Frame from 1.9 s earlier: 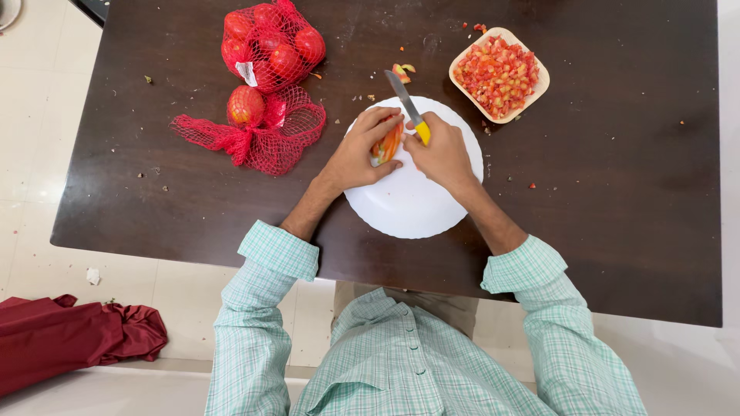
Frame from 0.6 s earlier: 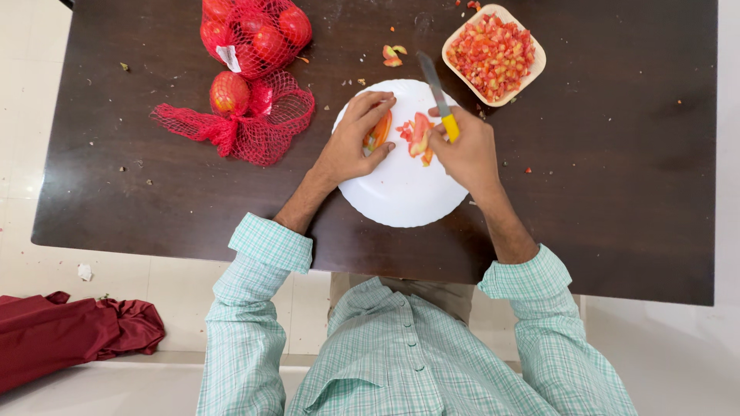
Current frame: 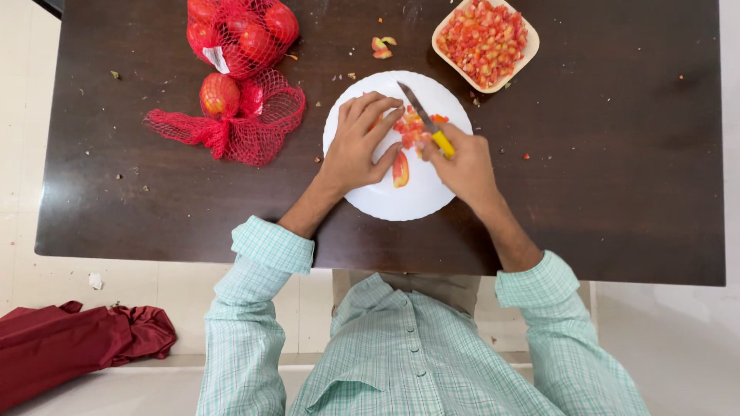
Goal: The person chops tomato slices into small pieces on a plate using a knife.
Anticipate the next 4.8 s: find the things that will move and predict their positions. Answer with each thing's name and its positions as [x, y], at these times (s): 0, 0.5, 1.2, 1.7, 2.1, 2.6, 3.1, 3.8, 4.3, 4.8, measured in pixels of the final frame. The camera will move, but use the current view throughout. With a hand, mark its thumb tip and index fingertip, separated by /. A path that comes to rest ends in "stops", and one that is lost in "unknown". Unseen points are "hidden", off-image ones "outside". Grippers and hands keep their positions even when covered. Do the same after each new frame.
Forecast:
yellow-handled knife: [435, 132] [465, 45] [444, 128] [441, 135] [430, 159] [432, 158] [423, 159] [422, 164] [424, 170] [440, 180]
wide tomato slice: [400, 169] [400, 169] [400, 169] [407, 137] [403, 137] [404, 137] [401, 136] [401, 139] stops
right hand: [420, 141]/[427, 130] [461, 56]/[463, 21] [442, 140]/[440, 99] [435, 151]/[432, 107] [426, 169]/[418, 133] [427, 167]/[419, 129] [421, 172]/[414, 137] [418, 172]/[410, 136] [423, 179]/[414, 144] [439, 191]/[428, 158]

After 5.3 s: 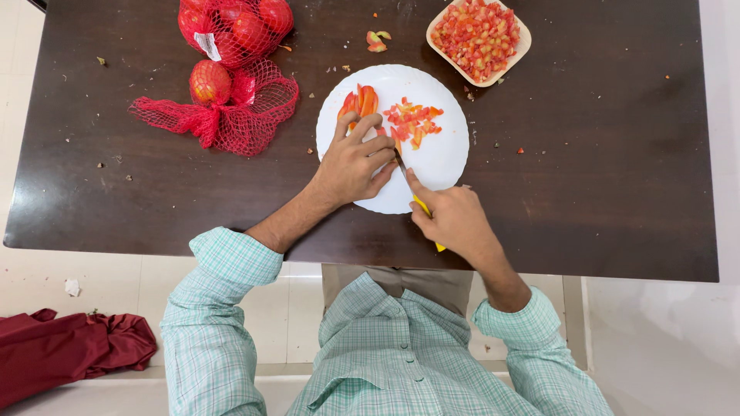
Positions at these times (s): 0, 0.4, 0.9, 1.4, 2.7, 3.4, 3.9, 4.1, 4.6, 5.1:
yellow-handled knife: [416, 198] [413, 228] [439, 151] [434, 163] [435, 159] [431, 171] [431, 179] [429, 176] [425, 179] [432, 182]
wide tomato slice: [391, 148] [393, 144] [395, 140] [397, 135] [405, 136] [400, 132] [405, 136] stops
left hand: [393, 166]/[390, 156] [378, 156]/[376, 149] [396, 153]/[397, 138] [393, 153]/[390, 144] [400, 149]/[403, 136] [397, 144]/[399, 137] stops
right hand: [412, 207]/[406, 174] [414, 236]/[403, 203] [438, 165]/[430, 127] [430, 173]/[422, 140] [431, 169]/[425, 133] [428, 182]/[417, 146] [428, 186]/[416, 145] [425, 185]/[416, 145] [419, 185]/[410, 146] [431, 193]/[416, 154]

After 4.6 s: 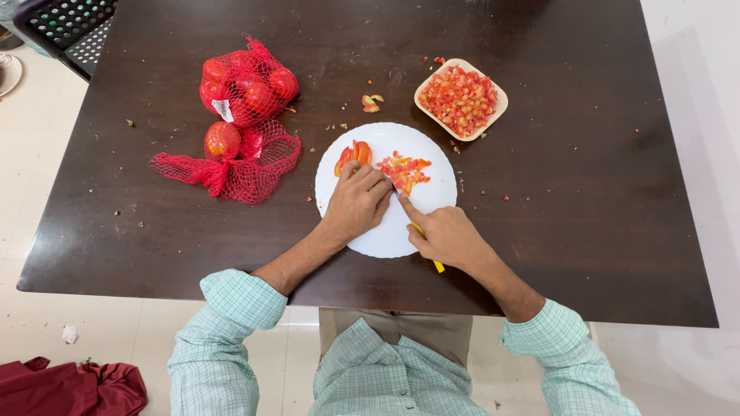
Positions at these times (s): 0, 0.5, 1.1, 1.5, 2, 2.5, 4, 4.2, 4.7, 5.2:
yellow-handled knife: [414, 223] [420, 226] [418, 220] [418, 224] [429, 225] [428, 220] [416, 227] [412, 224] [413, 232] [413, 224]
right hand: [409, 229]/[400, 193] [420, 235]/[405, 200] [416, 230]/[401, 196] [418, 233]/[401, 198] [429, 236]/[408, 203] [428, 231]/[408, 192] [414, 234]/[401, 201] [409, 233]/[398, 201] [413, 240]/[400, 208] [410, 232]/[399, 200]

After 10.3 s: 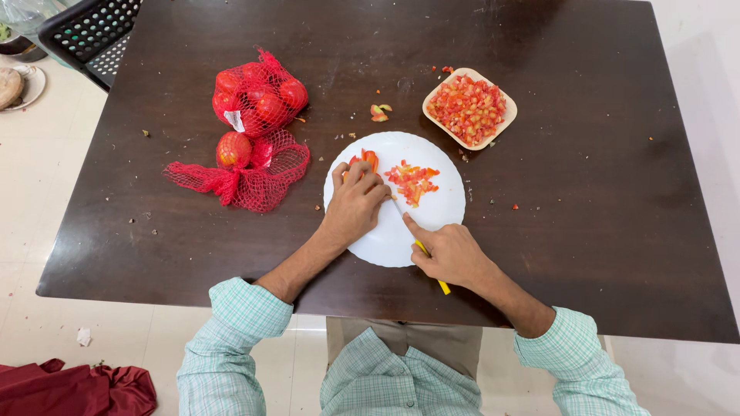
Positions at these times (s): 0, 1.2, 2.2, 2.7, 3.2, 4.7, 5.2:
left hand: [385, 198]/[386, 194] [384, 204]/[383, 197] [384, 201]/[381, 194] [383, 197]/[380, 189] [381, 201]/[378, 195] [368, 188]/[377, 177] [372, 191]/[361, 192]

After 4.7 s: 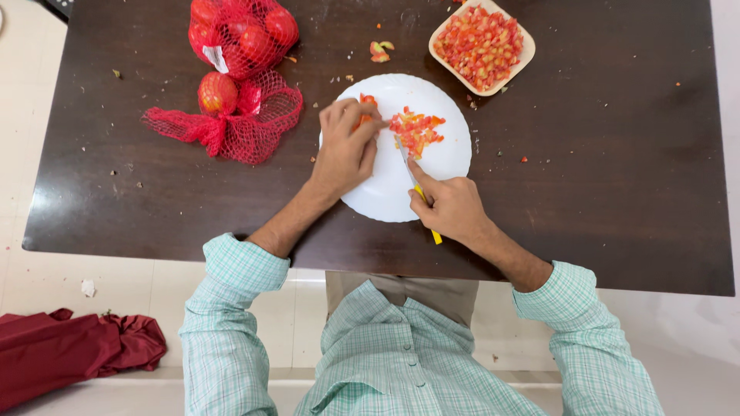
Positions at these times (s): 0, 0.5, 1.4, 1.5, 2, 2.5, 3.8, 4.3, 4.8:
thin tomato strip: [383, 122] [377, 134] [391, 146] stops
left hand: [373, 138]/[383, 126] [378, 142]/[365, 143] [383, 161]/[390, 146] [380, 165]/[390, 151] [387, 158]/[385, 151] stops

